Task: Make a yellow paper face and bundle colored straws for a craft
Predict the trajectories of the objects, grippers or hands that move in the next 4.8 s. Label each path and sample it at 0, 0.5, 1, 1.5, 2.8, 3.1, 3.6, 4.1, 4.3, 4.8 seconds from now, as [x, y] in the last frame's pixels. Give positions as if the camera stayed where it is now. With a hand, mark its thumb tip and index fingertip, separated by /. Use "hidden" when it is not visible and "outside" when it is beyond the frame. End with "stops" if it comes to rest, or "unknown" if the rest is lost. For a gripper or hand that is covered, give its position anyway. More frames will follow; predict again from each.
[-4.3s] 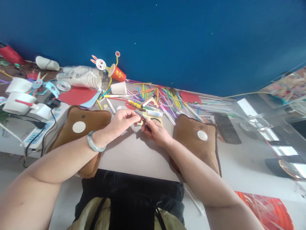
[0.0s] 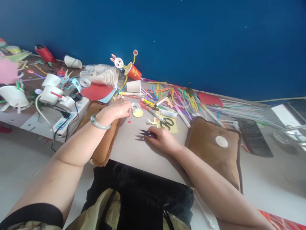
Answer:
small dark thread snips: [149, 134] [152, 131] [160, 122] [163, 119] [159, 119] stops
tiny red paper piece: [130, 115] [132, 115] [152, 124] [154, 121] [156, 115] stops
left hand: [126, 112]/[127, 115] [130, 114]/[129, 117] [149, 124]/[149, 124] [153, 122]/[151, 124] [156, 114]/[154, 118] stops
right hand: [148, 136]/[149, 138] [148, 133]/[150, 135] [151, 124]/[153, 127] [154, 121]/[157, 124] [162, 116]/[155, 126] stops

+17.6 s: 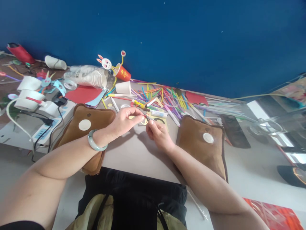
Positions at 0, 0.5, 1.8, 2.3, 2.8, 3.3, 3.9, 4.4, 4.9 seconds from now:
small dark thread snips: [147, 119] [147, 119] [147, 119] [155, 118] [153, 119] [151, 119] [140, 135] [139, 136] [142, 132]
tiny red paper piece: [144, 116] [144, 116] [144, 118] [145, 119] [145, 123] [144, 123] [122, 122] stops
left hand: [145, 116]/[144, 119] [145, 116]/[143, 119] [143, 117]/[143, 120] [144, 119]/[144, 123] [145, 121]/[143, 126] [144, 121]/[141, 124] [122, 119]/[121, 122] [121, 118]/[118, 120] [135, 113]/[132, 115]
right hand: [149, 118]/[148, 132] [149, 118]/[148, 132] [148, 119]/[149, 133] [148, 121]/[150, 125] [146, 123]/[149, 127] [144, 123]/[147, 126] [138, 137]/[140, 139] [138, 138]/[139, 140] [141, 134]/[141, 135]

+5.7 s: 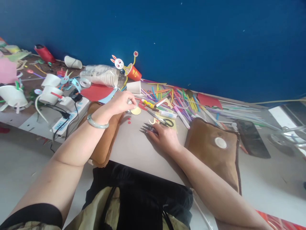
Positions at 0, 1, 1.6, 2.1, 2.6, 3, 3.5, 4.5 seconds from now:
small dark thread snips: [151, 128] [152, 128] [150, 129] [151, 128] [151, 129] [155, 125] [162, 122] [164, 119]
tiny red paper piece: [129, 119] [129, 119] [129, 120] [130, 120] [130, 121] [148, 121] [154, 124] [156, 121]
left hand: [137, 105]/[135, 106] [140, 107]/[139, 108] [139, 120]/[137, 123] [129, 120]/[129, 122] [128, 120]/[127, 122] [148, 121]/[148, 121] [152, 125]/[153, 124] [156, 121]/[154, 123]
right hand: [148, 131]/[152, 130] [149, 128]/[153, 126] [147, 130]/[152, 128] [148, 130]/[151, 127] [148, 130]/[151, 129] [150, 127]/[151, 126] [155, 124]/[156, 126] [159, 121]/[158, 126]

